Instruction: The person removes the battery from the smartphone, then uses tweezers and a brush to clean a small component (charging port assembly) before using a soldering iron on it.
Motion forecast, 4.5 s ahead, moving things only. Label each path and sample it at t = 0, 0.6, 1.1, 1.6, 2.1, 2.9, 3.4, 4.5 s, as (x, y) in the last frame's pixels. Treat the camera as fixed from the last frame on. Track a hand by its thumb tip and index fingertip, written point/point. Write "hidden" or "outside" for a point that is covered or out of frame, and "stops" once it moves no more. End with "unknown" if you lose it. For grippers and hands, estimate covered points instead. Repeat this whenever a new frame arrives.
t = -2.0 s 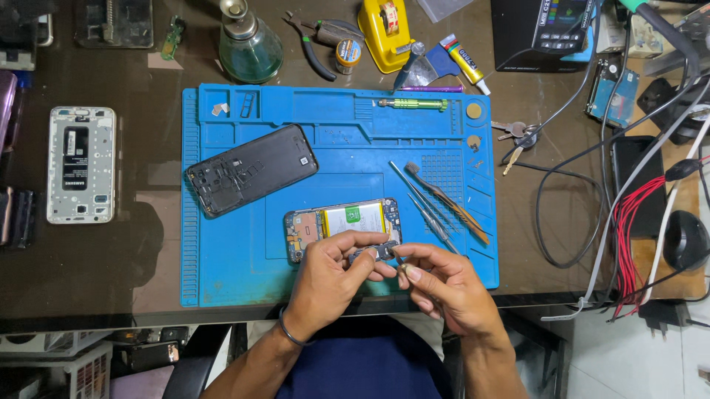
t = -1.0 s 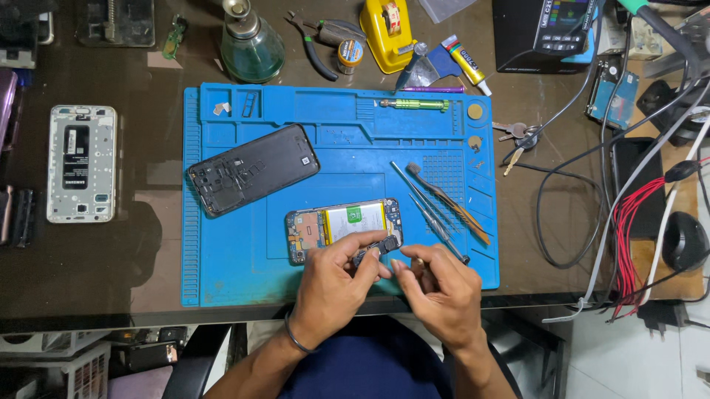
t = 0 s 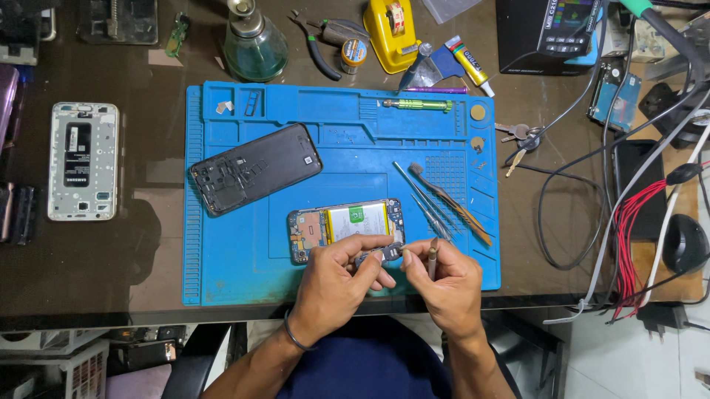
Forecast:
black plastic speaker module: (379, 255) (378, 257) (381, 254) (377, 257) (371, 267) (378, 274) (376, 290) (342, 217)
silver craft knife: (433, 260) (435, 255) (430, 256) (430, 259) (426, 261) (416, 264) (415, 272) hidden
orange and black toothbrush: (450, 204) (450, 204) (450, 204) (450, 204) (450, 204) (450, 204) (450, 204) (470, 221)
left hand: (381, 261)/(396, 248) (380, 263)/(396, 251) (372, 260)/(374, 233) (458, 271)/(454, 266) (403, 286)/(402, 282) (383, 293)/(371, 273) (386, 282)/(394, 263) (319, 220)/(319, 221)
right hand: (407, 260)/(405, 262) (408, 261)/(407, 264) (404, 262)/(402, 264) (407, 262)/(407, 268) (400, 269)/(401, 271) (394, 268)/(392, 268) (395, 277)/(389, 280) (389, 204)/(394, 196)

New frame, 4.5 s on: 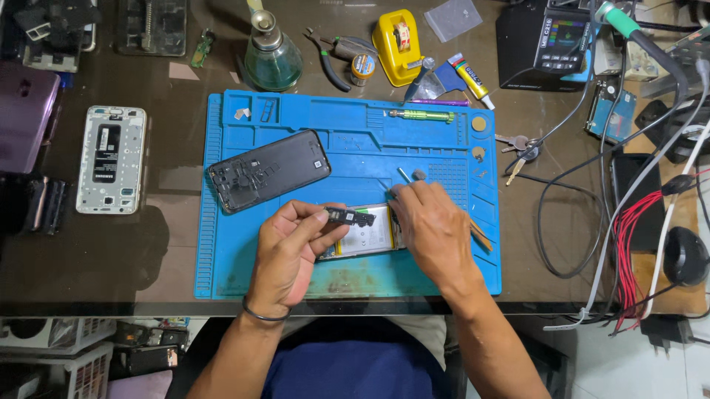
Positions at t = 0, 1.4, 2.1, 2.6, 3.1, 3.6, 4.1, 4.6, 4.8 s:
black plastic speaker module: (348, 217) (393, 232) (392, 230) stops
orange and black toothbrush: (470, 226) (447, 225) (439, 230) (438, 233) (436, 232) (434, 247) (436, 237) (442, 242) (436, 243)
left hand: (327, 218)/(327, 220) (372, 234)/(372, 240) (371, 235)/(370, 243) (366, 233)/(364, 239) (369, 234)/(367, 240) (368, 235)/(366, 240) (374, 235)/(371, 240) stops
right hand: (393, 207)/(398, 200) (446, 226)/(436, 226) (442, 227)/(427, 232) (442, 236)/(432, 238) (436, 232)/(423, 235) (434, 245)/(423, 249) (431, 238)/(421, 238) (435, 243)/(424, 243) (431, 247)/(421, 240)

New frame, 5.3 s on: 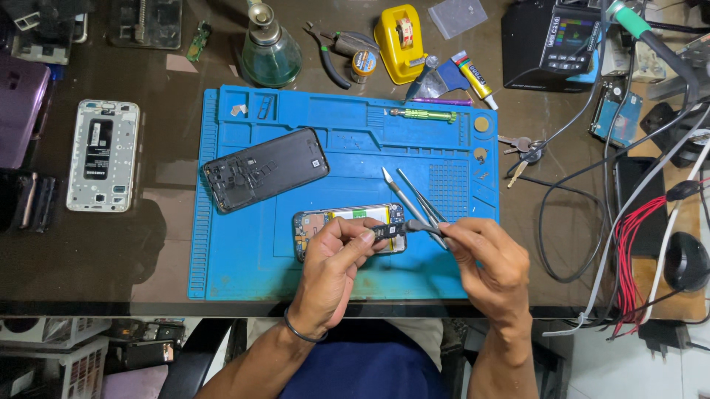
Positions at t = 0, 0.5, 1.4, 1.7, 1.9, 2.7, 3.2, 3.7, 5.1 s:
black plastic speaker module: (384, 232) (386, 226) (392, 231) (393, 230) (392, 232) (394, 234) (395, 238) (395, 237) (393, 245)
orange and black toothbrush: (456, 238) (443, 249) (438, 251) (438, 249) (447, 250) (447, 255) (436, 246) (431, 250) (442, 275)
left hand: (370, 241)/(369, 242) (369, 241)/(371, 241) (371, 244)/(370, 244) (375, 245)/(372, 247) (374, 246)/(370, 247) (374, 247)/(369, 248) (372, 246)/(367, 250) (369, 246)/(367, 250) (394, 259)/(390, 242)
right hand: (451, 245)/(444, 234) (449, 250)/(432, 247) (453, 251)/(428, 247) (436, 252)/(426, 244) (446, 253)/(438, 242) (441, 260)/(432, 250) (435, 245)/(424, 241) (442, 248)/(420, 250) (407, 263)/(410, 258)

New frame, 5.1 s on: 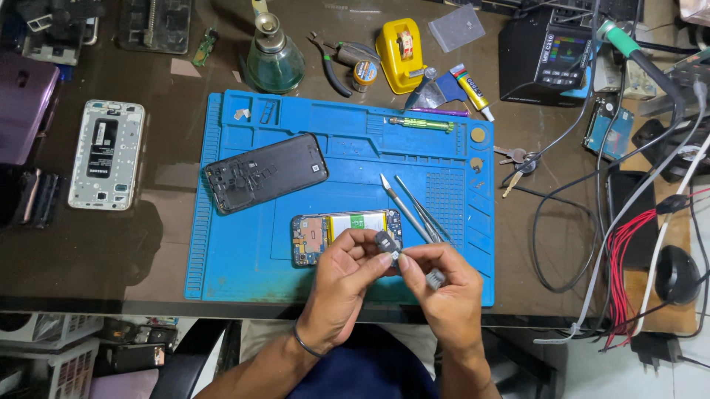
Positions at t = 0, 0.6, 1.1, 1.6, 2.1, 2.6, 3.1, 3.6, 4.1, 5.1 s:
black plastic speaker module: (389, 249) (384, 261) (394, 257) (390, 261) (393, 262) (372, 260) (352, 264) (401, 177) (402, 150) (402, 150)
orange and black toothbrush: (436, 279) (443, 237) (443, 248) (437, 255) (429, 259) (455, 224) (460, 218) stops
left hand: (390, 262)/(386, 246) (385, 264)/(385, 242) (388, 276)/(400, 249) (389, 276)/(398, 248) (389, 275)/(396, 246) (369, 265)/(371, 243) (354, 273)/(336, 252) (342, 255)/(330, 213) (363, 276)/(368, 216) (372, 261)/(359, 241)
right hand: (403, 267)/(405, 262) (441, 249)/(437, 228) (407, 248)/(408, 253) (396, 255)/(402, 258) (391, 268)/(400, 258) (459, 244)/(457, 225) (404, 285)/(401, 266) (421, 197)/(421, 188) (428, 183)/(433, 168) (404, 236)/(405, 236)

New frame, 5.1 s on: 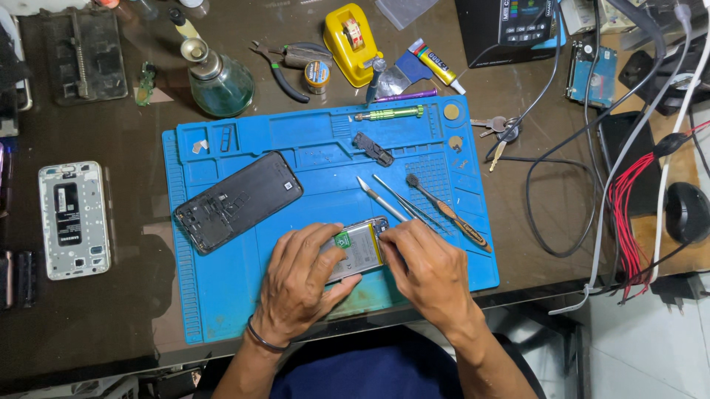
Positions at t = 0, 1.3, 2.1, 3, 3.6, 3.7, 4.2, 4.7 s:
opened smartphone with exposed battery: (338, 252) (336, 253) (333, 253) (331, 258) (331, 259) (330, 259) (324, 258) (320, 259)
small charging port circuit board: (382, 226) (382, 226) (382, 226) (378, 221) (375, 221) (375, 221) (401, 226) (380, 250)
left hand: (360, 276)/(340, 260) (362, 277)/(338, 262) (362, 274)/(336, 262) (358, 278)/(335, 266) (358, 278)/(336, 264) (359, 277)/(335, 263) (347, 283)/(329, 259) (371, 283)/(363, 250)
right hand: (386, 246)/(387, 246) (389, 244)/(396, 261) (385, 240)/(392, 259) (378, 245)/(385, 244) (381, 244)/(379, 238) (387, 245)/(382, 240) (412, 247)/(409, 237) (395, 268)/(391, 256)

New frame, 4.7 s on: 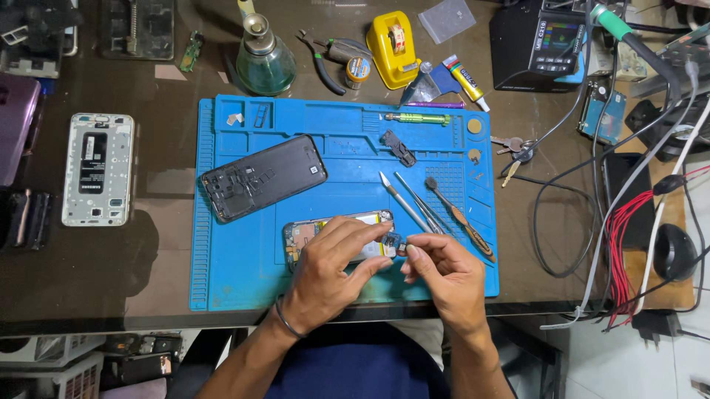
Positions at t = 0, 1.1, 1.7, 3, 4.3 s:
orange and black toothbrush: (460, 217) (460, 217) (446, 229) (452, 265) (268, 174)
small charging port circuit board: (394, 244) (372, 270) (348, 224) (394, 251) (262, 230)
left hand: (393, 266)/(392, 233) (370, 277)/(367, 275) (340, 237)/(342, 231) (387, 263)/(389, 255) (256, 249)/(258, 238)
right hand: (412, 258)/(409, 247) (422, 270)/(413, 267) (446, 245)/(453, 236) (414, 270)/(420, 251) (269, 193)/(284, 196)

